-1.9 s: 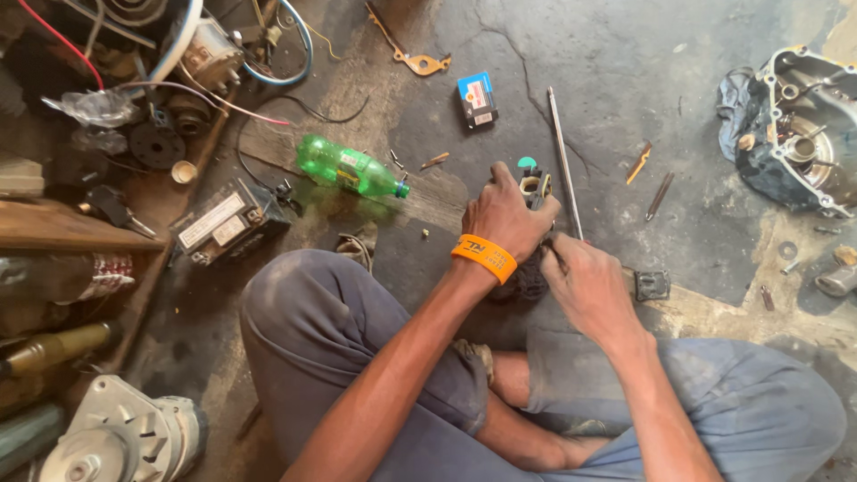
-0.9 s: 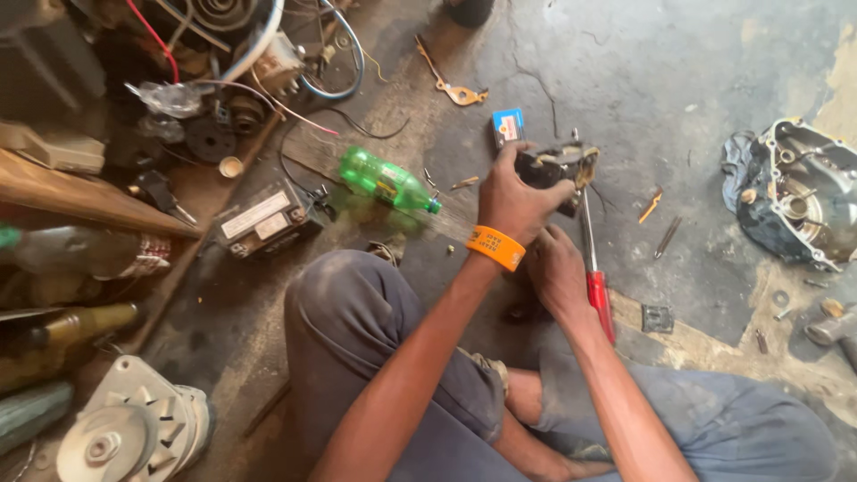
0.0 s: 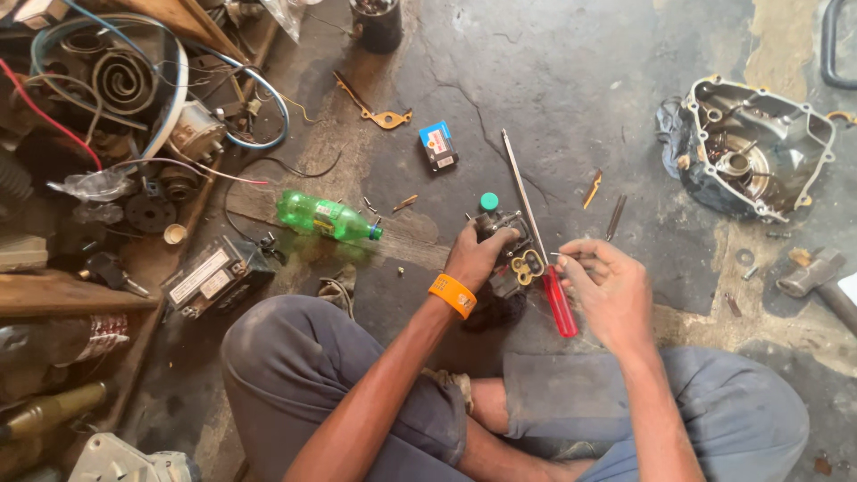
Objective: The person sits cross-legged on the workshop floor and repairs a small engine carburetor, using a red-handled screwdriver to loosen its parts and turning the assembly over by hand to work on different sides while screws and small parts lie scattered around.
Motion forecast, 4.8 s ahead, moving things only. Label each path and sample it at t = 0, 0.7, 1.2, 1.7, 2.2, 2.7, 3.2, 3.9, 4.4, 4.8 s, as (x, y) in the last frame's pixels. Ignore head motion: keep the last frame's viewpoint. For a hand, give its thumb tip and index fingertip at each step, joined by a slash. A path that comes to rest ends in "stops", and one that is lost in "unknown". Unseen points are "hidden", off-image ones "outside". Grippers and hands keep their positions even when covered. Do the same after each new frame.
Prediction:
grey metal carburetor: (512, 254) (523, 263) (524, 263) (523, 265) (525, 269) (526, 269) (527, 270) (543, 264) stops
left hand: (510, 233)/(504, 233) (528, 242)/(508, 233) (528, 242)/(507, 238) (529, 240)/(499, 237) (535, 246)/(508, 242) (531, 242)/(506, 240) (512, 242)/(513, 243) (538, 267)/(530, 235) stops
right hand: (566, 262)/(562, 253) (554, 257)/(553, 246) (552, 257)/(550, 246) (547, 262)/(549, 254) (550, 251)/(561, 271) (553, 263)/(557, 260) (552, 264)/(552, 263) (576, 245)/(570, 262) (573, 251)/(554, 257) (580, 258)/(580, 262)

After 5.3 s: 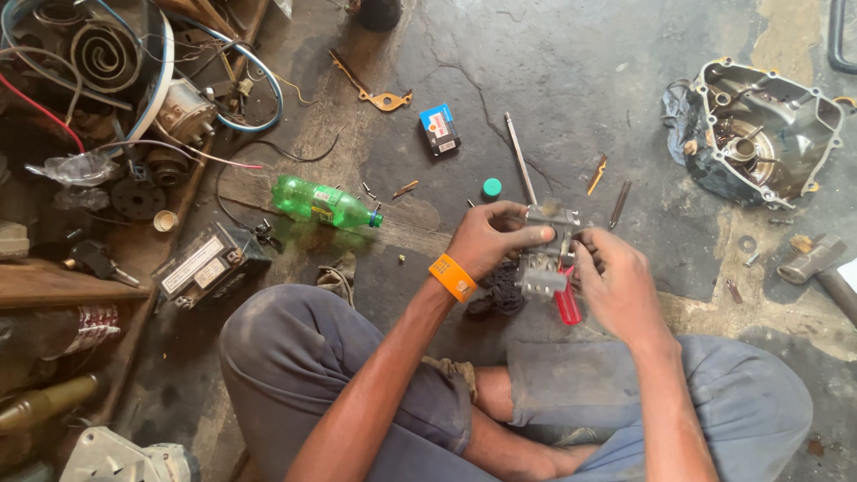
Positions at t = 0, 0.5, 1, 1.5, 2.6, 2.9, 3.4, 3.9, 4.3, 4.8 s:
left hand: (546, 236)/(535, 222) (538, 220)/(527, 230) (523, 245)/(549, 216) (503, 186)/(543, 229) (533, 268)/(568, 215) (537, 266)/(578, 224) (540, 281)/(555, 232) (553, 279)/(554, 216) (553, 251)/(546, 247) (552, 235)/(551, 253)
right hand: (582, 247)/(582, 244) (575, 243)/(574, 253) (594, 243)/(598, 267) (570, 254)/(572, 278) (597, 246)/(597, 267) (609, 242)/(599, 268) (593, 254)/(590, 253) (590, 252)/(569, 262) (596, 256)/(591, 269) (598, 261)/(593, 269)

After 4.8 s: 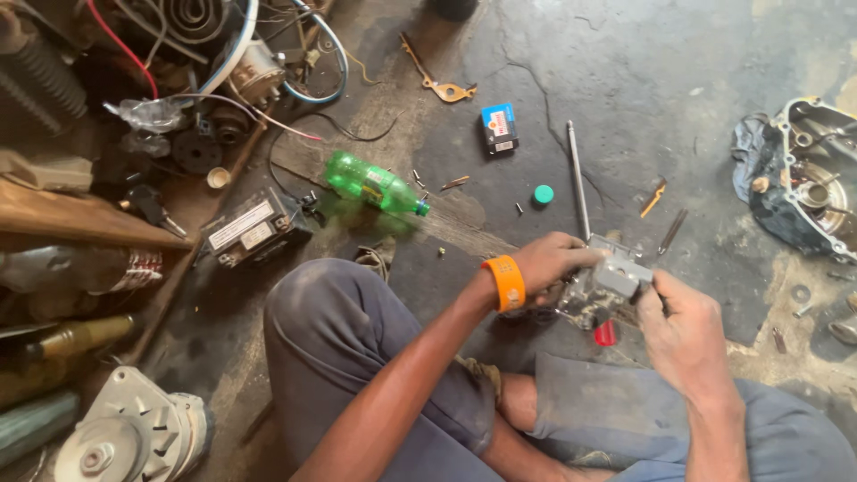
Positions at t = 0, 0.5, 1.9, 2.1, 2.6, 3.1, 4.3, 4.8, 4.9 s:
grey metal carburetor: (603, 281) (644, 269) (551, 208) (571, 245) (572, 274) (579, 273) (576, 277) stops
small silver screw: hidden hidden (584, 270) (637, 237) (619, 245) (624, 250) (620, 248) (618, 254) (619, 255)
left hand: (604, 253)/(596, 271) (626, 286)/(664, 221) (543, 151)/(568, 172) (576, 196)/(596, 221) (578, 222)/(600, 237) (579, 216)/(604, 238) (586, 231)/(601, 256) (595, 244)/(594, 266) (596, 241)/(597, 268)
right hand: (646, 287)/(638, 294) (677, 288)/(663, 299) (591, 277)/(588, 269) (646, 253)/(642, 240) (633, 256)/(630, 245) (634, 253)/(630, 241) (631, 256)/(630, 245) (632, 251)/(624, 262) (636, 251)/(628, 265)

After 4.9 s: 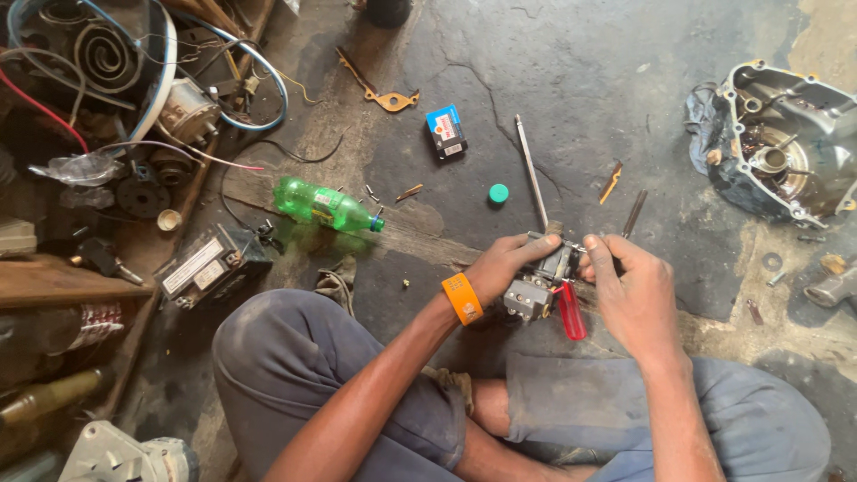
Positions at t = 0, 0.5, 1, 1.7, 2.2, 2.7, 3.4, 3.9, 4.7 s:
left hand: (551, 236)/(559, 261) (545, 228)/(562, 254) (551, 236)/(559, 259) (548, 236)/(554, 251) (554, 234)/(559, 238) (553, 236)/(553, 260) (554, 236)/(551, 259) (552, 235)/(545, 261) (551, 236)/(545, 267)
right hand: (591, 241)/(588, 255) (584, 255)/(586, 241) (588, 250)/(587, 254) (579, 255)/(582, 247) (594, 249)/(586, 255) (582, 249)/(579, 269) (579, 262)/(581, 264) (575, 259)/(579, 255) (572, 261)/(580, 269)

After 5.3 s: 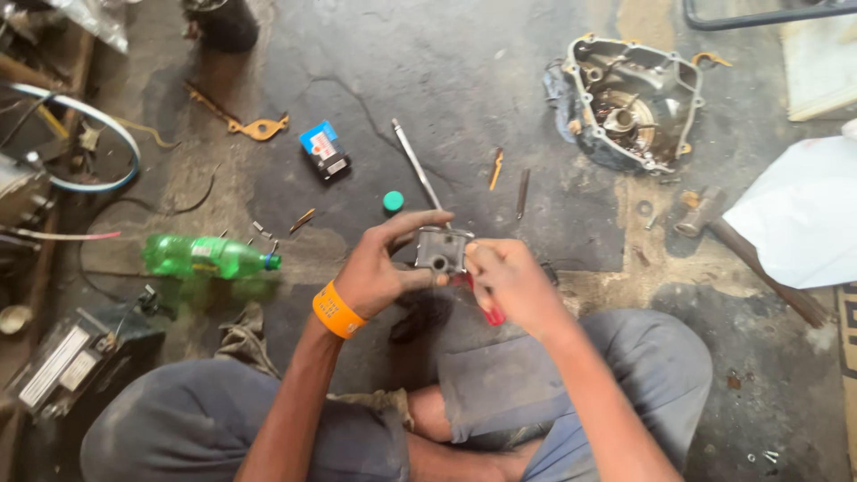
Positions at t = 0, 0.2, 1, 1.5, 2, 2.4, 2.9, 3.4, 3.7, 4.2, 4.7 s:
grey metal carburetor: (443, 254) (443, 284) (434, 260) (419, 225) (451, 248) (464, 262) (455, 245) (446, 233) (396, 199) (163, 177) (81, 187)
left hand: (443, 287)/(451, 221) (446, 280)/(450, 239) (407, 222)/(440, 262) (360, 226)/(407, 169) (395, 204)/(451, 211) (456, 284)/(461, 215) (436, 251)/(430, 215) (445, 244)/(425, 206) (419, 202)/(363, 172) (118, 148)/(86, 148) (10, 163)/outside
right hand: (472, 252)/(479, 284) (469, 253)/(477, 266) (443, 272)/(458, 281) (463, 254)/(470, 278) (493, 229)/(491, 255) (484, 233)/(486, 246) (482, 238)/(486, 265) (506, 226)/(498, 259) (478, 232)/(473, 252) (317, 264)/(307, 240) (292, 245)/(286, 232)

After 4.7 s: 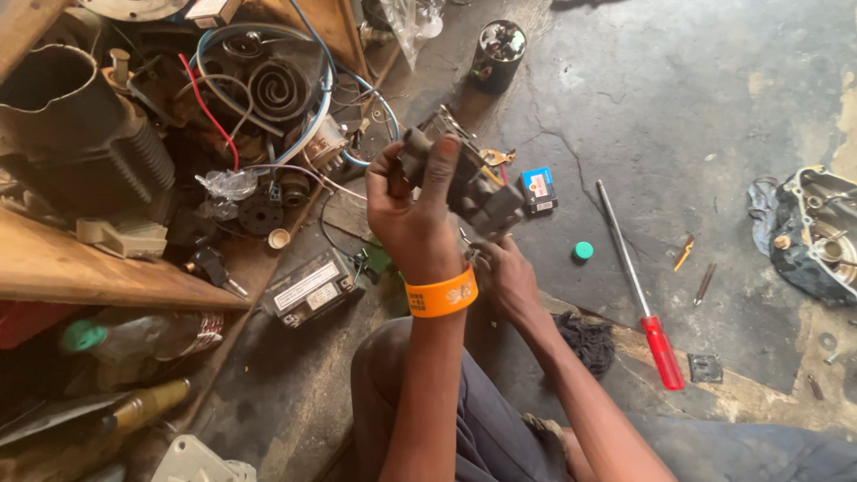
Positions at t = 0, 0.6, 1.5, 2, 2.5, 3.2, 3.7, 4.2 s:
grey metal carburetor: (462, 174) (513, 205) (611, 323) (613, 320) (608, 320) (609, 319) (611, 324) (602, 324)
small silver screw: hidden (552, 296) (660, 313) (656, 318) (651, 320) (657, 320) stops
left hand: (445, 146)/(411, 142) (499, 154)/(496, 155) (619, 272)/(637, 288) (623, 271)/(637, 281) (618, 270)/(627, 287) (618, 273)/(629, 285) (622, 276)/(633, 294) (613, 271)/(626, 291)
right hand: (477, 261)/(474, 248) (560, 303)/(553, 299) (672, 326)/(670, 314) (666, 326)/(663, 313) (664, 329)/(662, 316) (673, 327)/(666, 313) (677, 328)/(666, 326) (673, 333)/(676, 318)

